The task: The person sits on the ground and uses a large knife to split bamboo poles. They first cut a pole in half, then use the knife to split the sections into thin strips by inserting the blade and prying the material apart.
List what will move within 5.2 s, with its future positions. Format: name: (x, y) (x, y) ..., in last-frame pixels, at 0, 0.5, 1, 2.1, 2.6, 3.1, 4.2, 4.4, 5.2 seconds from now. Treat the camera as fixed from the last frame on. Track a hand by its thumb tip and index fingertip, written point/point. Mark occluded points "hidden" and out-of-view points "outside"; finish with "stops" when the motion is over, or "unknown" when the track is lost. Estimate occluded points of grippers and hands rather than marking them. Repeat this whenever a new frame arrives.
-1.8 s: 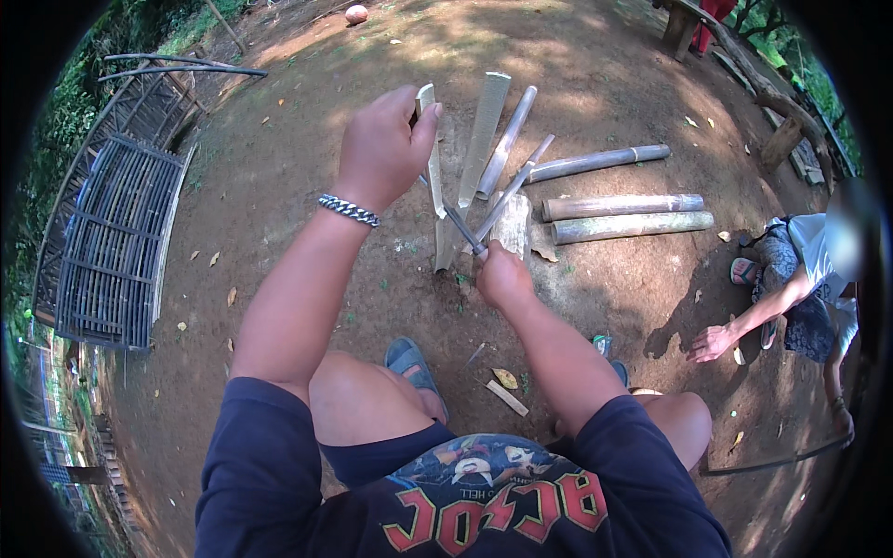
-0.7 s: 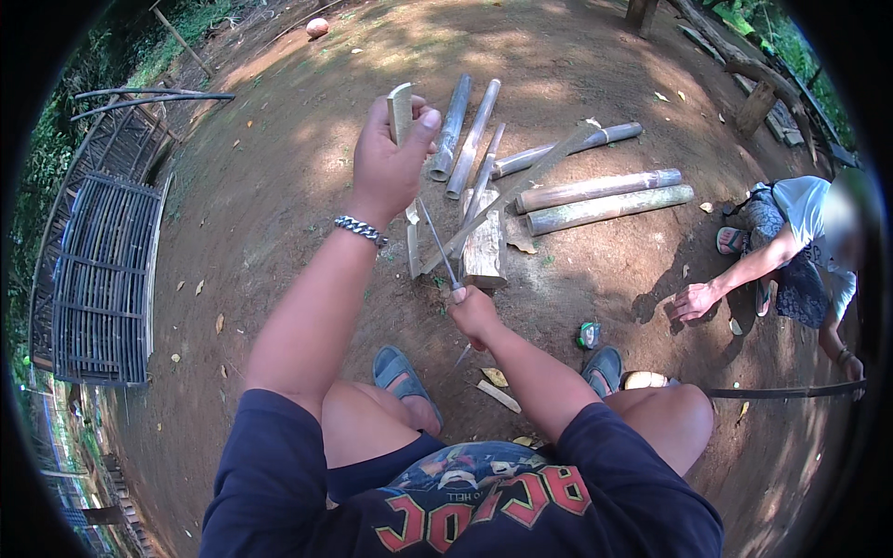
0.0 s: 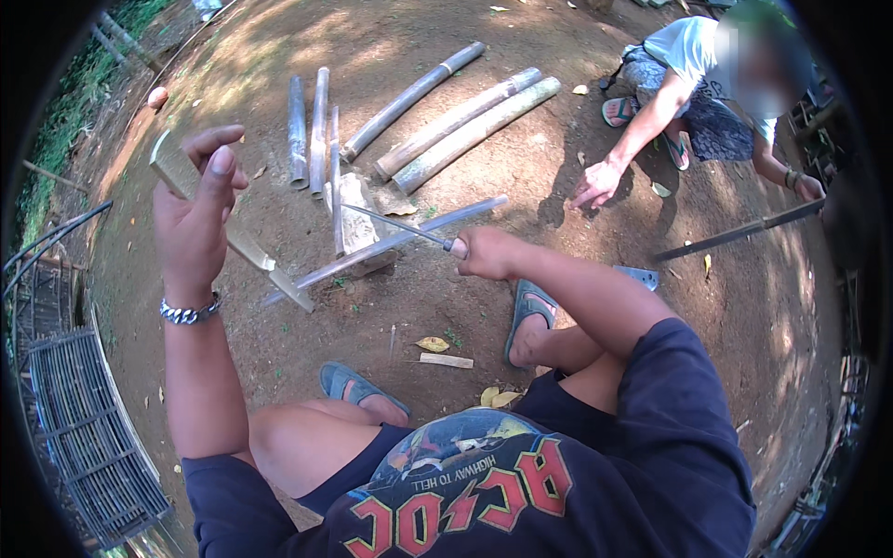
narrow machete knife: (410, 229) (605, 260) (631, 294) hidden hidden (756, 186) stops
pale bamboo strip: (237, 240) (226, 320) (202, 357) (198, 455) (231, 417) (279, 366) (326, 202) (384, 191) (358, 156)
gray-backed bamboo strip: (384, 247) (384, 247) (384, 247) (375, 266) (421, 248) (459, 269) (361, 237) (406, 225) (366, 185)
thin bamboo strip: (336, 181) (336, 181) (336, 181) (336, 181) (336, 181) (336, 181) (336, 181) (340, 169) (334, 139)
left hand: (222, 148)/(237, 132) (37, 287)/(57, 216) unknown
right hand: (462, 272)/(465, 254) (638, 297)/(640, 289) (613, 328)/(626, 327) (365, 292)/(350, 285) (410, 274)/(403, 274) (452, 297)/(448, 287) (381, 306)/(390, 278) (408, 275)/(421, 253) (352, 219)/(360, 198)

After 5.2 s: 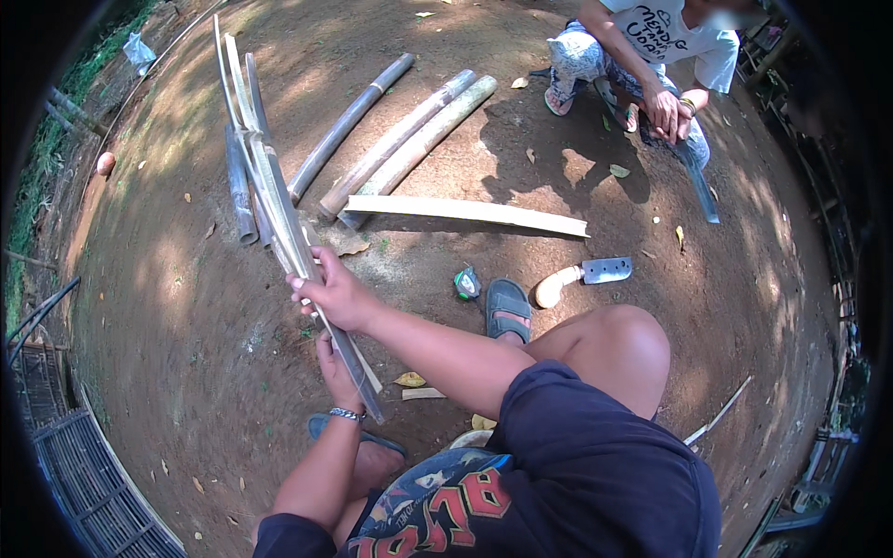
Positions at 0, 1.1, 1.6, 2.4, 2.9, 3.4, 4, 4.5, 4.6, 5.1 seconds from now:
pale bamboo strip: (283, 223) (639, 301) (642, 292) (642, 292) hidden hidden hidden hidden hidden hidden
gray-backed bamboo strip: (301, 248) (644, 322) (650, 296) (650, 296) hidden hidden hidden hidden hidden hidden
thin bamboo strip: (261, 202) (632, 294) (641, 276) (641, 276) hidden hidden hidden hidden hidden hidden
wide half-split bamboo pole: (467, 212) (467, 212) (467, 212) (483, 215) (486, 219) (460, 117) (218, 270) (146, 388) (164, 396) (177, 366)
wooden-handled cleaver with holes: (583, 275) (583, 275) (583, 275) (583, 275) (583, 275) (583, 275) (587, 273) (585, 283) (590, 282) (587, 250)
left hand: (335, 339)/(342, 329) (364, 390)/(364, 389) (389, 400)/(384, 398) (405, 365)/(394, 361) (416, 365)/(408, 357) (458, 153)/(428, 93) (79, 233)/(76, 210) unknown
right hand: (296, 285)/(302, 257) (623, 365)/(639, 350) (576, 302)/(595, 283) (517, 239)/(528, 237) (524, 233)/(520, 234) (451, 149)/(450, 142) (536, 270)/(562, 274) (550, 283)/(559, 290) (553, 286)/(552, 290) (552, 278)/(550, 279)

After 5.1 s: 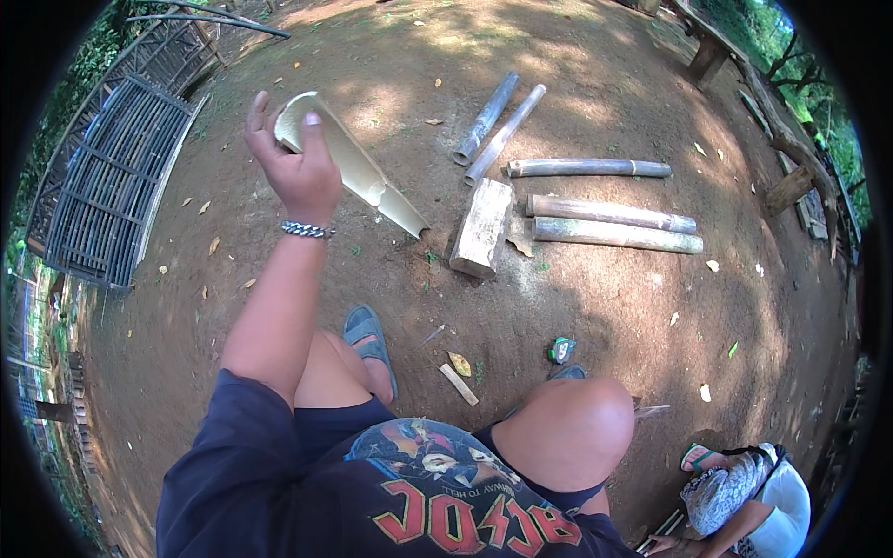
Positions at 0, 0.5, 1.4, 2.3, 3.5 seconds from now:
wide half-split bamboo pole: (356, 167) (355, 180) (371, 293) (375, 275) (374, 277)
wooden-handled cleaver with holes: (642, 413) (734, 230) (359, 262) (338, 281) (334, 285)
left hand: (307, 116)/(272, 100) (303, 147)/(306, 113) (350, 276)/(343, 278) (337, 283)/(339, 278) (334, 289)/(332, 284)
right hand: (606, 405)/(604, 405) (683, 316)/(696, 283) (403, 406)/(421, 367) (400, 415)/(418, 371) (400, 420)/(417, 376)

